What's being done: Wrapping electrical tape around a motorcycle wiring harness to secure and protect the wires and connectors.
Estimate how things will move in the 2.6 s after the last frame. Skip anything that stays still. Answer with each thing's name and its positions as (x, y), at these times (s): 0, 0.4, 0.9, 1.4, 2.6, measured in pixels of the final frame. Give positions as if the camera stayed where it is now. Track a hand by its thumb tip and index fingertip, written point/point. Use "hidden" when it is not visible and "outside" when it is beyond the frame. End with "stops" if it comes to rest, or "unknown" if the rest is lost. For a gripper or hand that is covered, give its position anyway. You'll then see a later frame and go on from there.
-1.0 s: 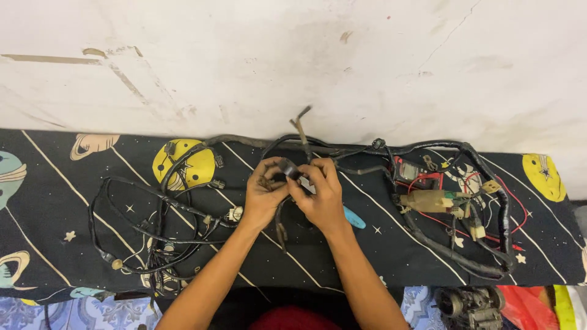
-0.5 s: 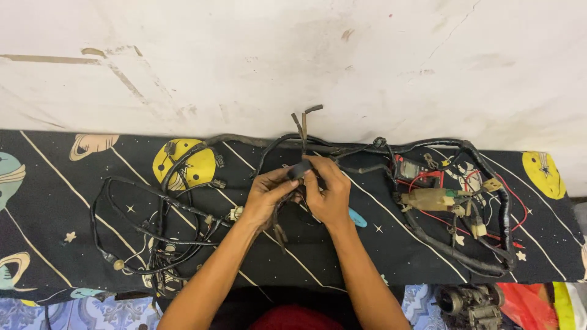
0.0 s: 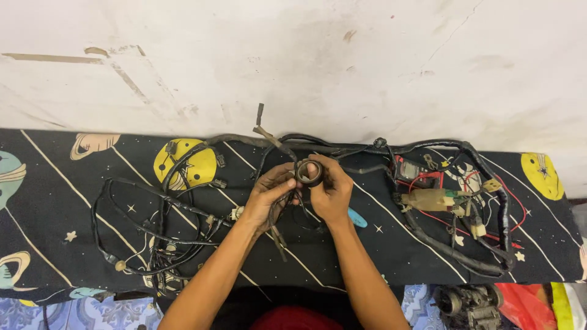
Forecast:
black electrical tape roll: (309, 171) (304, 166) (292, 165) (282, 164) (311, 179)
motorcycle wiring harness: (290, 154) (285, 152) (279, 155) (284, 150) (303, 154)
left hand: (295, 180)/(297, 166) (291, 180)/(290, 162) (295, 177)/(287, 153) (292, 174)/(281, 152) (302, 190)/(307, 168)
right hand: (313, 163)/(312, 157) (306, 163)/(318, 165) (295, 177)/(291, 162) (294, 174)/(297, 160) (307, 168)/(306, 161)

